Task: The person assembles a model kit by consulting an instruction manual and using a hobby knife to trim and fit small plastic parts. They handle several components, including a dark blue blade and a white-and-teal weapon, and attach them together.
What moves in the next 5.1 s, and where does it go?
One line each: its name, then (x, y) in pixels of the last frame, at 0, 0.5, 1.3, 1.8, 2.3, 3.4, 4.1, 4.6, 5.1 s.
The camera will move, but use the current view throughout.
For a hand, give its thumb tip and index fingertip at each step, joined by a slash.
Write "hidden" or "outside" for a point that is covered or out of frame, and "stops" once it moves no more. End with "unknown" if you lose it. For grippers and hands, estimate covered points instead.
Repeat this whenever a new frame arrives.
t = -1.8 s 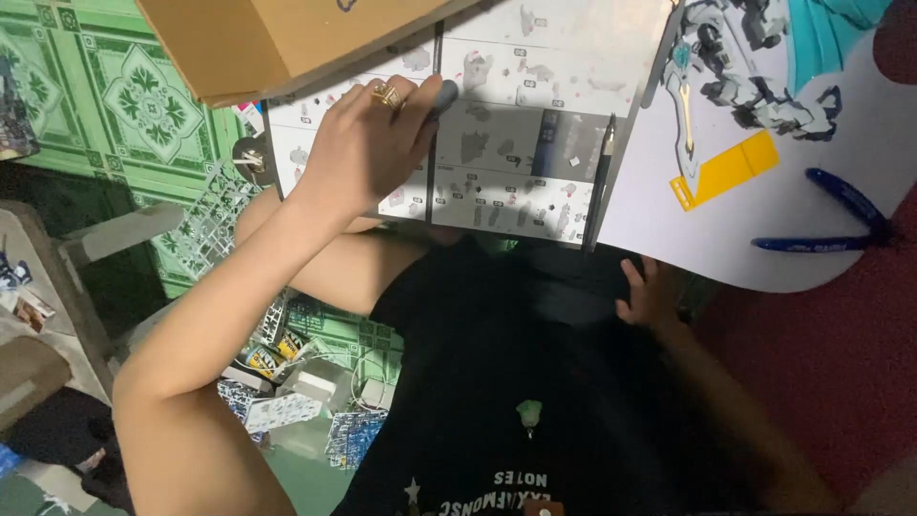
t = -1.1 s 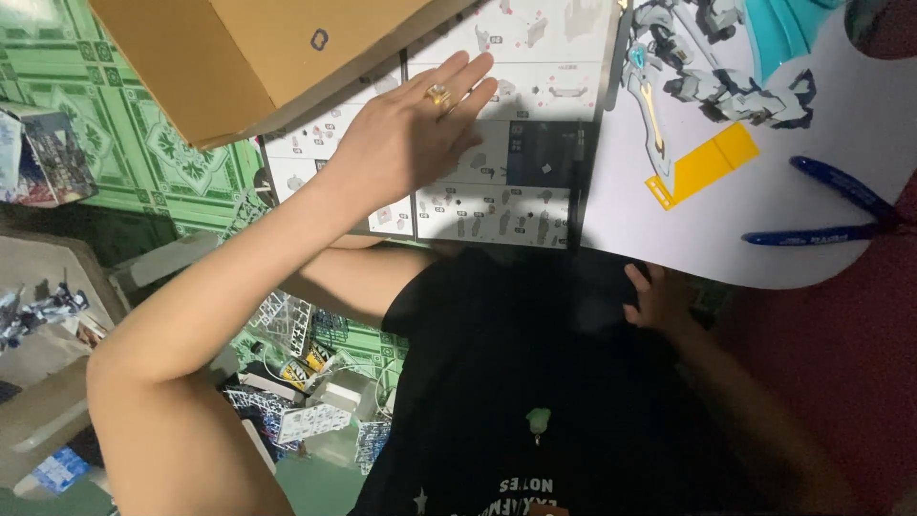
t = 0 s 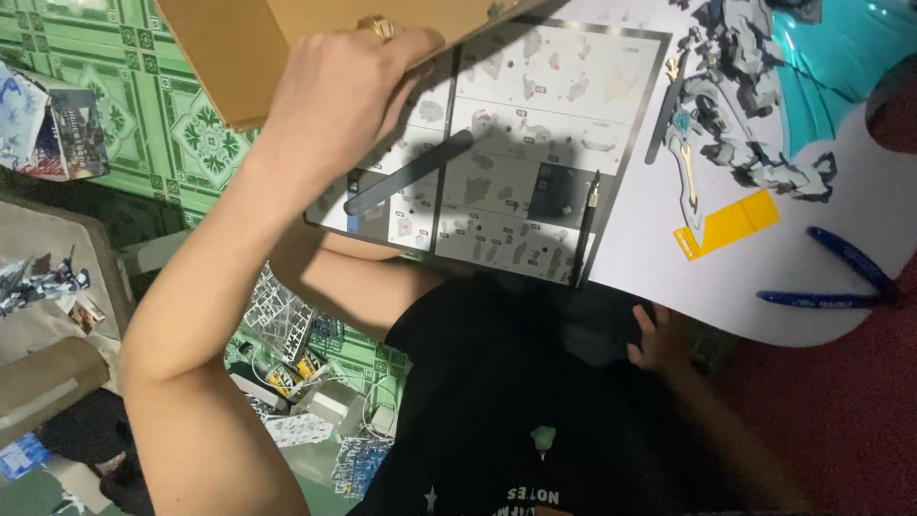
brown cardboard box: (308, 36) hidden hidden hidden hidden hidden (389, 15) stops

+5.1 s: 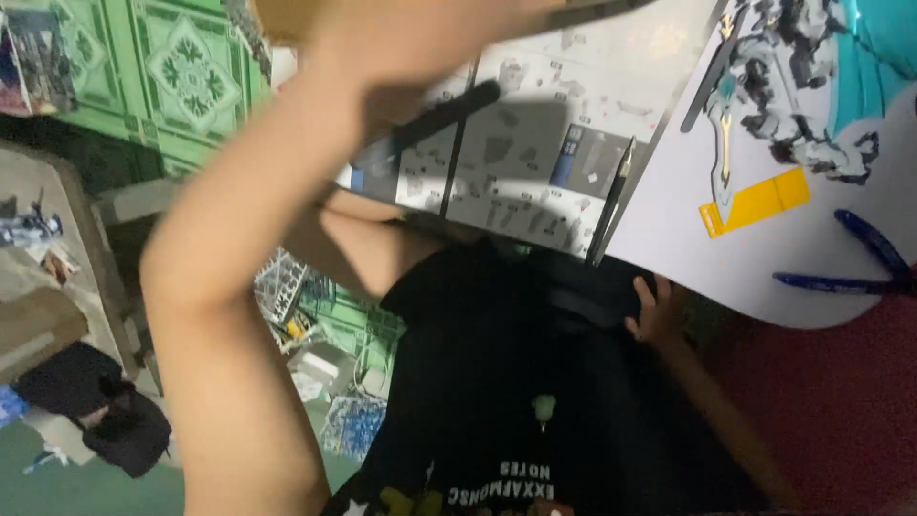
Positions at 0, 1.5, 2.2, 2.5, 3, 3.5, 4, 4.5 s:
right hand: (623, 315)/(634, 278) (627, 325)/(632, 286) (629, 320)/(632, 316) (716, 181)/(758, 163) (724, 168)/(740, 141) (751, 92)/(766, 68) (742, 87)/(746, 72) (810, 137)/(813, 125)

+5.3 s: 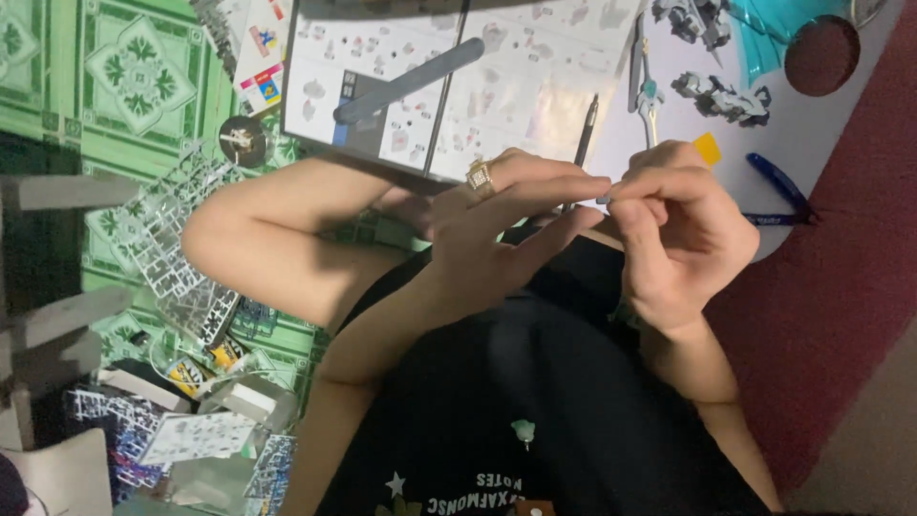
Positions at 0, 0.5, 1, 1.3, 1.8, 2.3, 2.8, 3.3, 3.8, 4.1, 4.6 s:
tiny grey plastic part: (606, 199) (578, 241) (501, 204) (452, 160) (458, 123) (463, 117) hidden hidden hidden hidden hidden
left hand: (593, 216)/(598, 190) (553, 251)/(551, 240) (498, 217)/(486, 204) (445, 167)/(442, 155) (455, 135)/(460, 127) (457, 131)/(465, 122) (460, 120)/(465, 113) (456, 117)/(461, 105) (450, 106)/(453, 93) (444, 108)/(447, 93) (447, 124)/(444, 102)
right hand: (615, 198)/(620, 196) (601, 245)/(605, 237) (637, 176)/(634, 167) (650, 151)/(646, 146) (633, 148)/(636, 146) (628, 153)/(631, 146) (634, 153)/(638, 148) (627, 155)/(635, 161) (629, 145)/(637, 143) (628, 143)/(633, 143) (624, 154)/(632, 140)

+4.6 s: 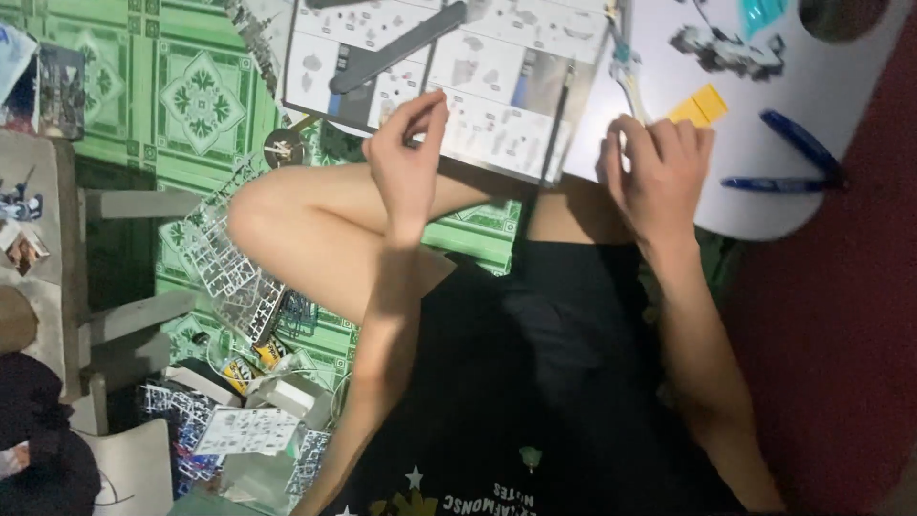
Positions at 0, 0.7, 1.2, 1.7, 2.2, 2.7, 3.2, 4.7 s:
black hobby knife: (556, 126) (591, 132) (605, 149) (551, 145) (557, 117) stops
dark blue blade piece: outside outside outside outside outside outside outside (536, 130)
tiny grey plastic part: hidden (430, 135) (448, 119) (458, 107) (455, 122) (469, 144) (474, 131) (478, 129)
left hand: (441, 113)/(438, 94) (431, 148)/(413, 125) (451, 135)/(441, 107) (453, 124)/(445, 102) (450, 136)/(451, 119) (466, 163)/(464, 138) (474, 146)/(453, 120) (481, 142)/(466, 123)
right hand: (614, 134)/(620, 120) (586, 115)/(578, 119) (557, 126)/(561, 105) (544, 99)/(519, 70) (592, 104)/(569, 79) outside outside (572, 171)/(597, 115)

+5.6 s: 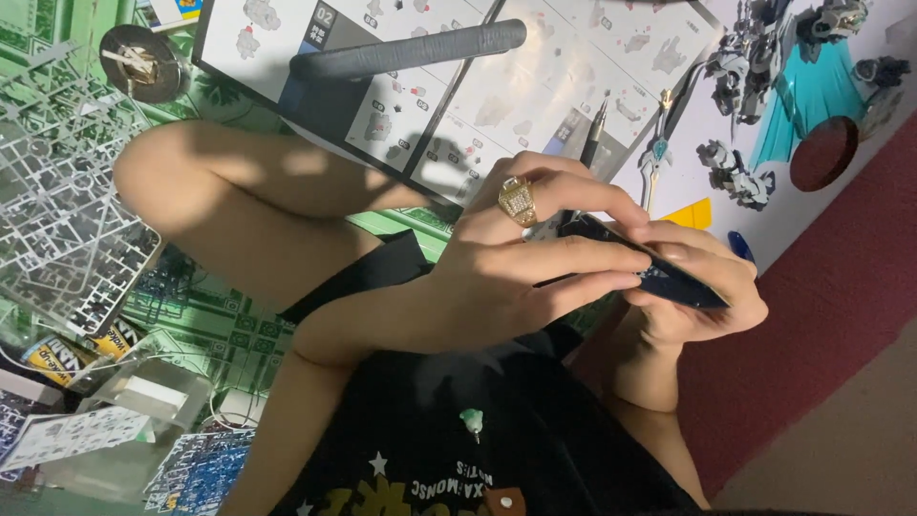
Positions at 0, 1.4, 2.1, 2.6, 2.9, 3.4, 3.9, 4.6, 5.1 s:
black hobby knife: (593, 138) (593, 138) (593, 138) (593, 138) (593, 138) (581, 170) (704, 271) (659, 318) (672, 314)
dark blue blade piece: (656, 271) (668, 244) (643, 226) (534, 136) stops
tiny grey plastic part: (645, 271) (618, 267) (618, 258) (532, 204) (539, 207) (518, 227) (550, 235) (573, 260) (580, 264)
left hand: (630, 275)/(639, 266) (607, 282)/(610, 259) (603, 274)/(607, 252) (527, 205)/(532, 194) (537, 214)/(534, 204) (514, 228)/(512, 219) (539, 254)/(535, 233) (560, 282)/(555, 253) (565, 283)/(570, 260)
right hand: (629, 299)/(672, 254) (675, 273)/(693, 226) (642, 253)/(674, 213) (634, 163)/(642, 142) (621, 169)/(631, 124) (618, 151)/(603, 137) (708, 214)/(735, 171) (623, 262)/(636, 247) (636, 271)/(642, 246)

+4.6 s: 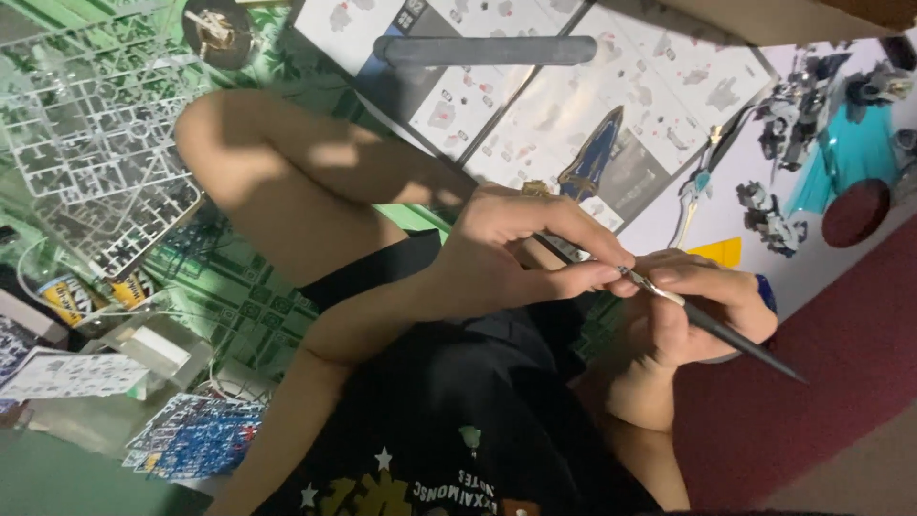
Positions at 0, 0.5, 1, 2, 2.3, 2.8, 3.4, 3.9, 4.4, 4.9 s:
black hobby knife: (716, 327) (720, 329) (711, 331) (706, 334) (704, 332) (705, 333) (704, 333) (703, 330) (701, 331) (698, 342)
tiny grey plastic part: (626, 271) (635, 275) (633, 281) (633, 282) (631, 281) (634, 283) (633, 275) (635, 276) (630, 280) (629, 290)
left hand: (608, 290)/(613, 260) (615, 291)/(627, 268) (612, 297)/(621, 276) (610, 297)/(622, 273) (607, 297)/(617, 273) (609, 298)/(620, 274) (613, 294)/(617, 267) (613, 295)/(618, 267) (609, 304)/(614, 276) (608, 307)/(612, 280)
right hand: (660, 289)/(674, 278) (669, 300)/(677, 279) (674, 314)/(677, 290) (669, 316)/(673, 288) (660, 311)/(668, 287) (668, 321)/(671, 294) (665, 310)/(672, 286) (660, 304)/(666, 283) (666, 312)/(670, 288) (646, 313)/(655, 295)

